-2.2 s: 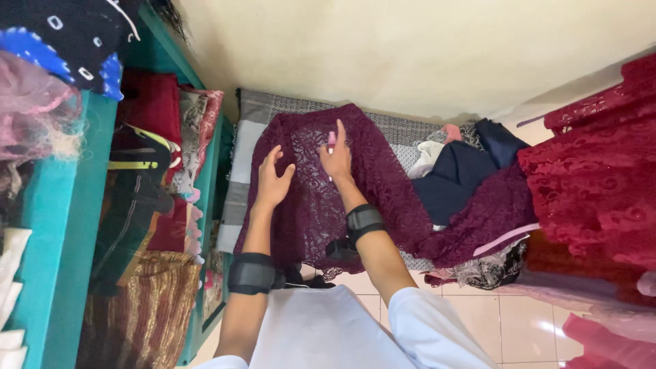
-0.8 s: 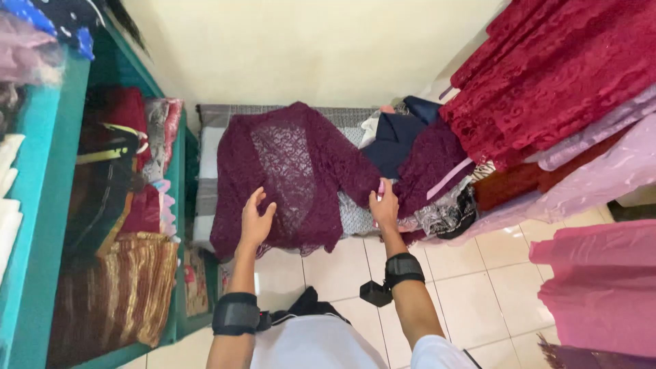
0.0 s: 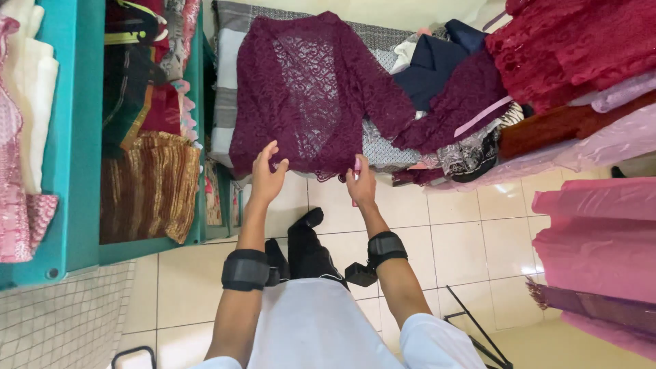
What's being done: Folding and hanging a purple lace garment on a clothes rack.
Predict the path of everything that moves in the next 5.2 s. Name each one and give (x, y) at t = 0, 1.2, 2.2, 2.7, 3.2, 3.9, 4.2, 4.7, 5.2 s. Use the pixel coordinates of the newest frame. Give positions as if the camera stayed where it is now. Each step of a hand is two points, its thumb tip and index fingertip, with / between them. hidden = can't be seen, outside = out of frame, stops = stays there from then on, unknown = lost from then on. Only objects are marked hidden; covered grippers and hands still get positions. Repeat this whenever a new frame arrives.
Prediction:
small pink spray bottle: (357, 167) (266, 169) (299, 163) (347, 173) (352, 168) (350, 140) (348, 112) (346, 40) outside
left hand: (286, 161)/(274, 140) (239, 183)/(226, 163) (241, 179)/(229, 162) (254, 176)/(243, 158) (257, 172)/(245, 153) (258, 147)/(246, 129) (257, 120)/(244, 101) (263, 65)/(251, 47) (257, 43)/(243, 28)
right hand: (348, 169)/(358, 151) (257, 176)/(263, 145) (290, 168)/(295, 151) (337, 172)/(353, 157) (345, 168)/(356, 153) (338, 139)/(358, 118) (338, 109)/(350, 93) (337, 35)/(349, 16) outside

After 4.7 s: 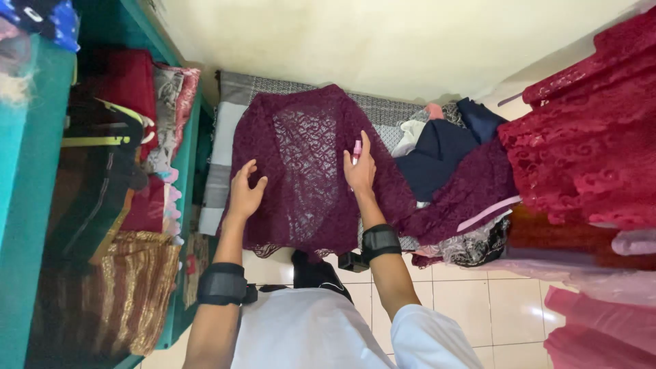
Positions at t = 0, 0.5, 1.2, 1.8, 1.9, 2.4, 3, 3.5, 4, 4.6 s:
purple lace garment: (302, 172) (302, 172) (302, 172) (302, 172) (302, 172) (302, 172) (305, 164) (307, 165) (305, 189) (303, 186)
small pink spray bottle: (357, 150) (353, 106) (274, 117) (298, 152) (324, 142) (397, 109) (397, 114) stops
left hand: (265, 178)/(254, 159) (262, 152)/(248, 136) (241, 160)/(224, 145) (249, 178)/(234, 160) (255, 174)/(242, 157) (274, 144)/(261, 128) (260, 125)/(250, 111) (277, 126)/(266, 116) (270, 159)/(263, 151) (298, 160)/(289, 147)
right hand: (347, 150)/(362, 133) (344, 108)/(358, 87) (265, 125)/(268, 98) (280, 159)/(296, 128) (312, 150)/(332, 123) (386, 111)/(407, 86) (387, 90)/(410, 65) (342, 120)/(350, 99) (293, 165)/(288, 155) (302, 115)/(285, 113)

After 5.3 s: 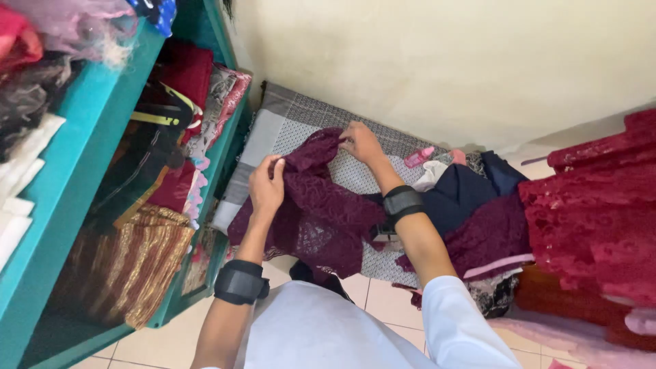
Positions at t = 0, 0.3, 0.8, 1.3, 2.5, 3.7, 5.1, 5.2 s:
purple lace garment: (313, 200) (292, 213) (287, 270) (292, 320) (314, 336) (347, 192) (333, 186) (333, 187)
left hand: (282, 160)/(280, 158) (239, 186)/(238, 183) (223, 270)/(226, 264) (241, 329)/(239, 322) outside/(273, 362) (348, 122)/(343, 112) (367, 172)/(359, 169) (365, 171)/(357, 170)
right hand: (342, 147)/(342, 138) (333, 183)/(339, 177) (341, 275)/(348, 275) (361, 340)/(353, 332) outside/(387, 362) (402, 117)/(404, 116) (389, 159)/(389, 153) (389, 161)/(391, 152)

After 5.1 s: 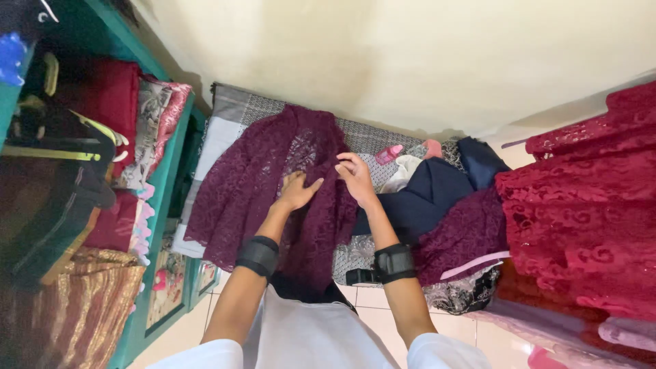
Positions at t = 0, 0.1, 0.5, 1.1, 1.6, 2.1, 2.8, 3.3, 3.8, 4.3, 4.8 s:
purple lace garment: (287, 195) (288, 195) (284, 206) (279, 201) (269, 223) (276, 220) (286, 202) (295, 205) (291, 208) (269, 229) (279, 225)
left hand: (318, 180)/(310, 176) (316, 179)/(308, 178) (300, 163)/(291, 159) (256, 259)/(246, 247) (245, 282)/(239, 283) (239, 289)/(236, 281) (229, 220)/(225, 208) (222, 214)/(216, 201) (225, 225)/(206, 207) (196, 253)/(174, 237) (142, 265)/(119, 257)
right hand: (337, 167)/(337, 159) (338, 168)/(339, 157) (331, 177)/(336, 170) (287, 252)/(301, 232) (267, 290)/(273, 284) (273, 295)/(276, 286) (336, 210)/(342, 200) (386, 206)/(390, 194) (393, 221)/(399, 201) (260, 237)/(263, 219) (171, 228)/(171, 215)

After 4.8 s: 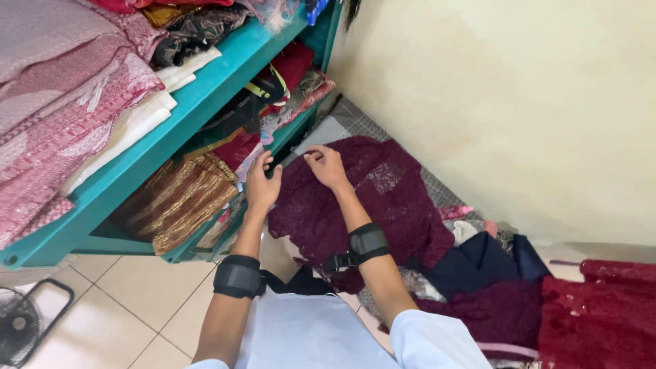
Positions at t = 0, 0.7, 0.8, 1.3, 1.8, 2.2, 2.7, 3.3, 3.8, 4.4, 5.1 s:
gray plastic hanger: (251, 105) (251, 105) (251, 105) (253, 108) (265, 115) (263, 101) (287, 88) (339, 130) (450, 170) (468, 148) (485, 121)
left hand: (279, 167)/(269, 152) (270, 143)/(263, 139) (270, 142)/(264, 138) (263, 159)/(258, 154) (270, 167)/(263, 160) (267, 168)/(261, 160) (267, 161)/(262, 154) (330, 155)/(320, 145) (378, 166)/(374, 139) (395, 144)/(397, 138) (402, 112)/(405, 110)
right hand: (309, 155)/(311, 148) (289, 95)/(299, 101) (292, 96)/(293, 111) (262, 126)/(263, 132) (292, 134)/(289, 140) (277, 105)/(290, 107) (302, 92)/(304, 103) (414, 159)/(410, 157) (496, 218)/(491, 215) (506, 216)/(508, 211) (484, 146)/(494, 139)

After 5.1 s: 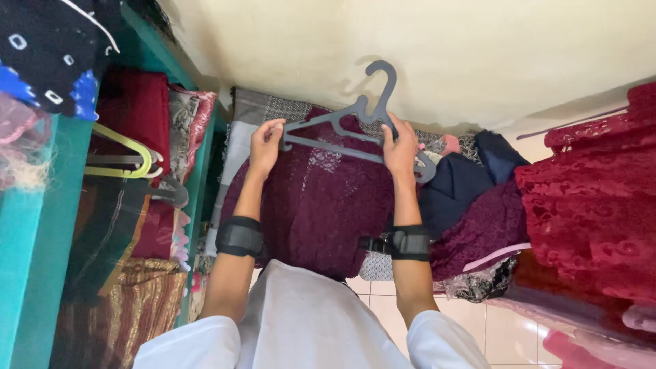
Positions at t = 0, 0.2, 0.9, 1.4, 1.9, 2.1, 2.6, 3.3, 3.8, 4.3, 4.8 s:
purple lace garment: (318, 195) (318, 195) (316, 191) (313, 197) (309, 197) (310, 197) (308, 195) (303, 200) (302, 199) (303, 207) (307, 205)
gray plastic hanger: (359, 128) (383, 126) (375, 135) (333, 136) (323, 140) (324, 141) (321, 141) (308, 136) (302, 143) (318, 150) (325, 130)
left hand: (281, 126)/(284, 121) (290, 129)/(290, 121) (305, 140)/(302, 140) (316, 141)/(313, 138) (289, 133)/(286, 128) (290, 131)/(288, 128) (296, 134)/(289, 126) (279, 131)/(276, 126) (273, 137)/(271, 129) (296, 142)/(293, 134) (305, 141)/(302, 134)
right hand: (382, 126)/(389, 113) (406, 123)/(412, 108) (396, 133)/(400, 118) (342, 131)/(343, 118) (326, 137)/(327, 122) (328, 138)/(328, 124) (325, 138)/(326, 124) (330, 167)/(354, 154) (379, 162)/(381, 164) (333, 161)/(333, 156) (346, 169)/(347, 162)

